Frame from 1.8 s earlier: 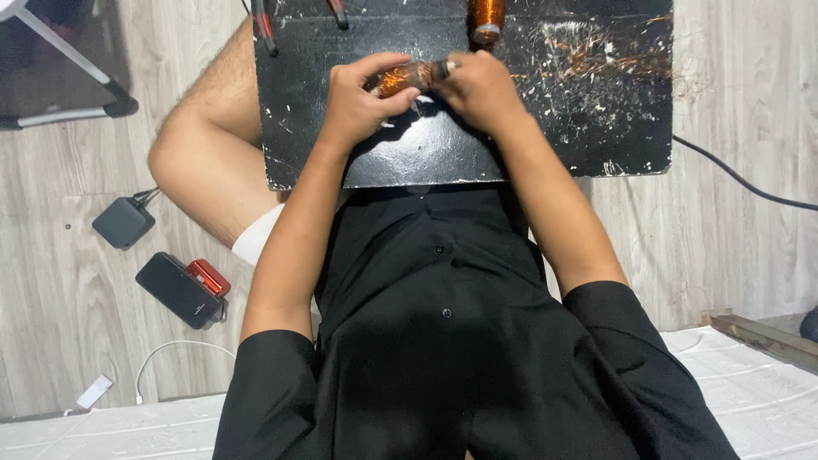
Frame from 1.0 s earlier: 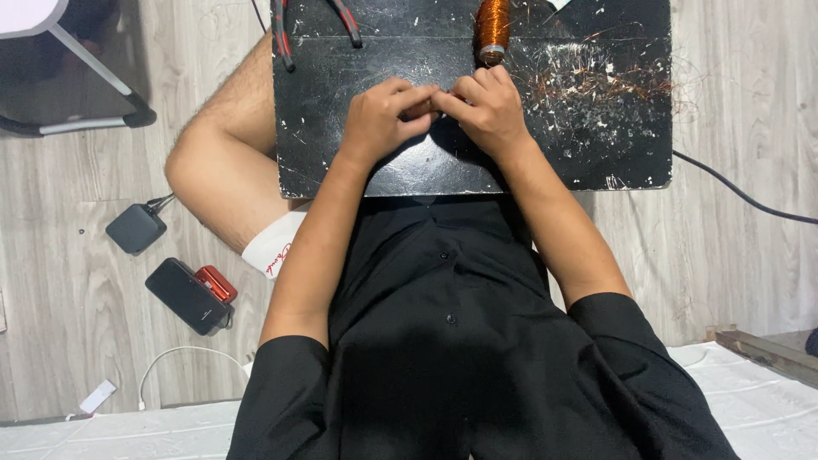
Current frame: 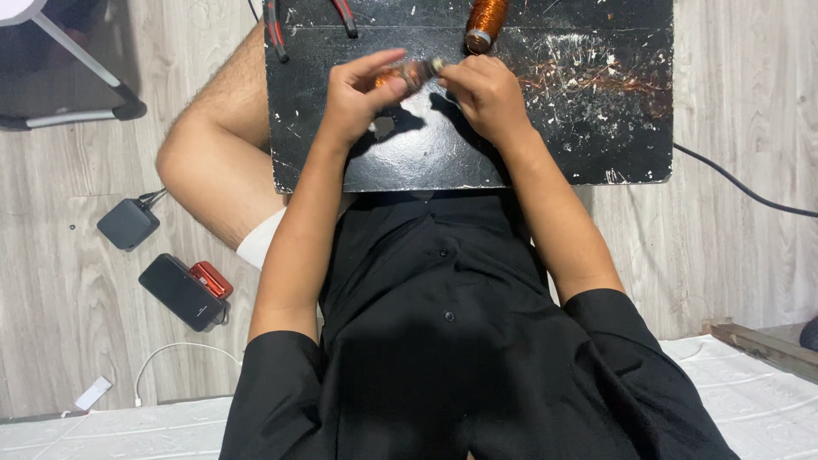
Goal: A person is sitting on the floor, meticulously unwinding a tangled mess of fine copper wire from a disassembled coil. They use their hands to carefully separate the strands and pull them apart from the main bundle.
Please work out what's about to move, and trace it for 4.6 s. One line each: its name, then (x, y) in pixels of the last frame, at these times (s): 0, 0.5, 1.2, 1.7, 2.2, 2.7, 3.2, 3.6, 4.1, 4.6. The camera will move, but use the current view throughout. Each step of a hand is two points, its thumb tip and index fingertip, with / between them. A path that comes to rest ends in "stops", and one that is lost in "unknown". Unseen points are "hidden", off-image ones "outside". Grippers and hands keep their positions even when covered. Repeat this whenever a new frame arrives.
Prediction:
copper-wound motor armature: (397, 79) (391, 71) (387, 80) (393, 87) (397, 95) (378, 86) (381, 95) (372, 86) (379, 83) (384, 82)
tangle of fine copper wire: (603, 79) (603, 79) (603, 79) (603, 79) (603, 79) (606, 73) (628, 75) (603, 83) stops
left hand: (406, 85)/(406, 54) (385, 62)/(394, 46) (379, 60)/(403, 61) (387, 69)/(408, 69) (397, 76)/(414, 80) (370, 63)/(396, 75) (378, 68)/(402, 78) (367, 63)/(390, 77) (372, 63)/(398, 71) (375, 63)/(398, 65)
right hand: (441, 80)/(443, 75) (456, 64)/(454, 58) (446, 67)/(443, 61) (427, 86)/(437, 88) (437, 87)/(443, 65) (496, 32)/(485, 33) (484, 73)/(502, 67) (451, 112)/(456, 85) (411, 72)/(414, 70) (446, 72)/(435, 68)

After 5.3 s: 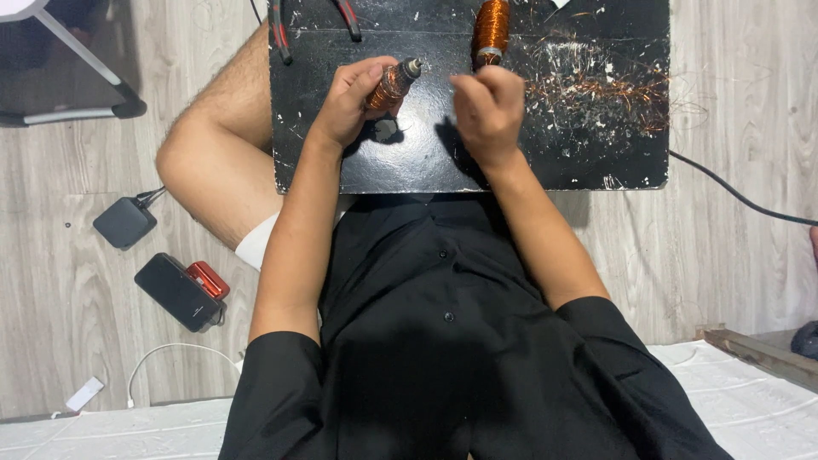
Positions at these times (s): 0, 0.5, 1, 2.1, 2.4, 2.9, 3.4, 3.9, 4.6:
copper-wound motor armature: (390, 88) (397, 94) (398, 98) (406, 74) (388, 85) (386, 79) stops
left hand: (382, 69)/(405, 75) (391, 75)/(410, 79) (395, 79)/(413, 85) (409, 67)/(422, 56) (377, 74)/(404, 75) (375, 63)/(399, 64) (371, 59)/(393, 67) (371, 57)/(395, 63) (373, 63)/(395, 65)
right hand: (467, 74)/(458, 79) (425, 91)/(426, 86) (417, 101)/(422, 104) (427, 89)/(424, 88) (413, 84)/(412, 88) (422, 89)/(413, 72) (411, 85)/(408, 74) stops

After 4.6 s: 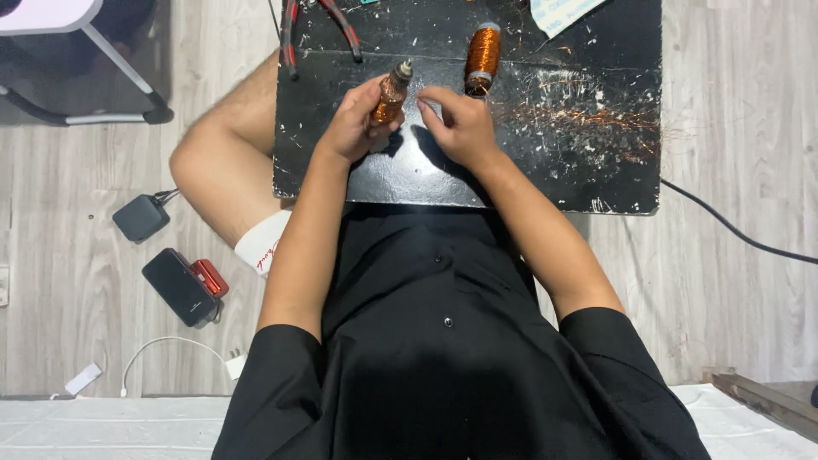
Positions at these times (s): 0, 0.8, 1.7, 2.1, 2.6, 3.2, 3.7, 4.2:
copper-wound motor armature: (390, 98) (387, 94) (388, 102) (395, 103) (382, 94) (367, 83) (341, 74) (342, 77)
tangle of fine copper wire: (588, 119) (588, 119) (588, 119) (588, 119) (588, 119) (603, 115) (616, 97) (616, 94)
left hand: (382, 86)/(404, 89) (382, 94)/(402, 80) (388, 100)/(406, 88) (394, 101)/(405, 104) (380, 86)/(403, 83) (356, 71)/(388, 70) (318, 60)/(359, 57) (319, 63)/(358, 58)
right hand: (421, 106)/(417, 96) (439, 92)/(425, 88) (421, 100)/(423, 96) (426, 97)/(425, 98) (430, 104)/(422, 93) (444, 75)/(438, 74) (546, 38)/(550, 29) (537, 56)/(523, 52)

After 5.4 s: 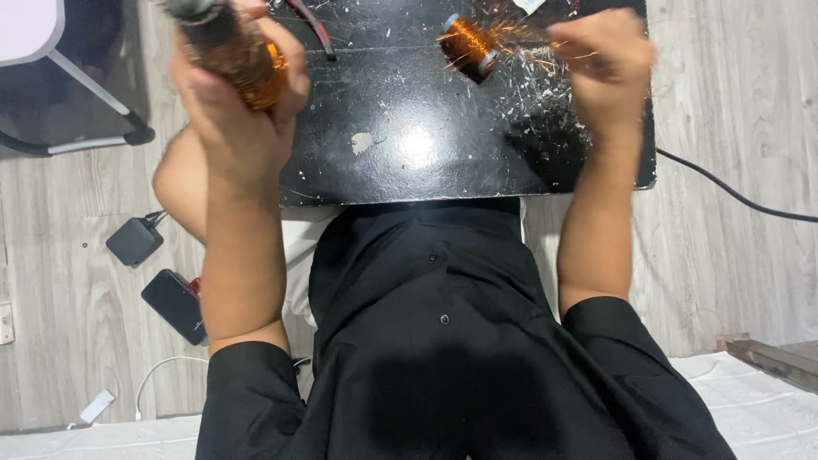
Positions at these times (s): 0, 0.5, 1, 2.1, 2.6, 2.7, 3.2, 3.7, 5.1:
copper-wound motor armature: (240, 61) (199, 48) (228, 72) (316, 71) (292, 67) (302, 69) (320, 75) (333, 75) (322, 87)
tangle of fine copper wire: (543, 38) (586, 23) (582, 30) (607, 100) (599, 104) (608, 103) (619, 106) (618, 107) (606, 110)
left hand: (196, 75)/(259, 17) (142, 50)/(247, 75) (196, 59)/(241, 52) (300, 57)/(330, 57) (267, 55)/(308, 47) (283, 54)/(319, 50) (338, 74)/(308, 68) (348, 84)/(319, 83) (479, 109)/(469, 114)
right hand: (565, 40)/(551, 33) outside/(684, 6) (788, 11)/outside (519, 51)/(511, 24) (443, 97)/(461, 101) (487, 69)/(479, 92) (584, 26)/(567, 68) (555, 30)/(556, 73) (504, 66)/(519, 83)

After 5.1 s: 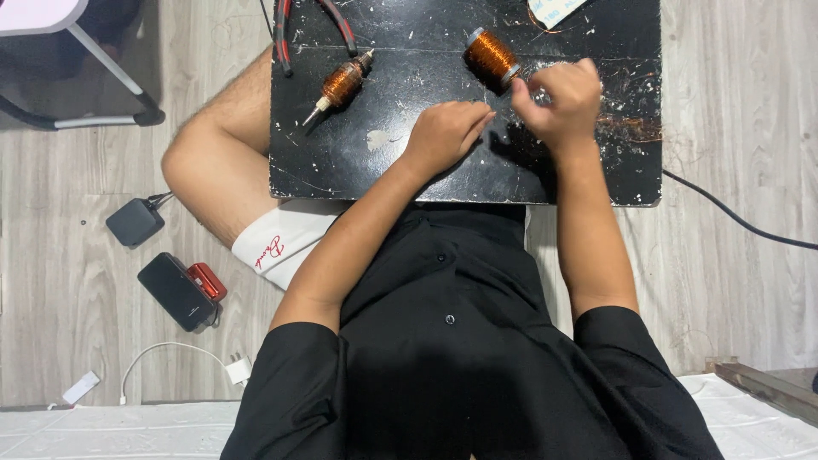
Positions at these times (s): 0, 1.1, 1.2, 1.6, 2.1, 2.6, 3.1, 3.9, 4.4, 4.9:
tangle of fine copper wire: (613, 128) (603, 121) (605, 120) (600, 105) (601, 108) (592, 76) (598, 79) (596, 86) (598, 83) (588, 91)
left hand: (491, 117)/(480, 121) (460, 82)/(464, 94) (460, 82)/(464, 94) (457, 80)/(458, 98) (447, 75)/(452, 92) (450, 77)/(452, 96) (452, 79)/(455, 97) (438, 71)/(445, 89) (427, 67)/(440, 85) (501, 136)/(504, 105)
right hand: (519, 78)/(532, 95) (546, 107)/(538, 105) (530, 113)/(534, 108) (589, 74)/(589, 91) (540, 119)/(545, 100) (624, 83)/(619, 82) (631, 76)/(593, 70) (636, 77)/(621, 89) (635, 86)/(629, 69) (589, 105)/(574, 107)

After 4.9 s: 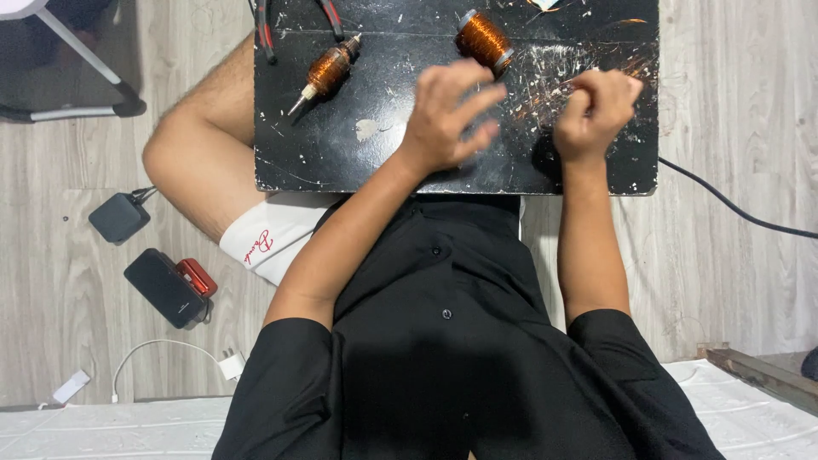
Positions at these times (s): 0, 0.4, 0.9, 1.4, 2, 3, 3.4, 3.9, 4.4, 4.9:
tangle of fine copper wire: (588, 77) (565, 84) (574, 100) (569, 89) (583, 73) (586, 69) (581, 59) (588, 55) (594, 54) (574, 54)
left hand: (498, 125)/(501, 92) (471, 89)/(502, 74) (497, 123)/(503, 107) (461, 64)/(473, 80) (483, 105)/(480, 71) (479, 100)/(473, 68) (470, 94)/(473, 63) (483, 93)/(487, 83) (467, 85)/(464, 76) (464, 80)/(455, 64)
right hand: (589, 91)/(573, 93) (583, 66)/(574, 59) (528, 59)/(523, 55) (527, 149)/(518, 127) (491, 97)/(494, 95) (489, 102)/(483, 96) (556, 74)/(558, 79) (492, 92)/(491, 84) (510, 69)/(525, 55) (617, 50)/(616, 49)

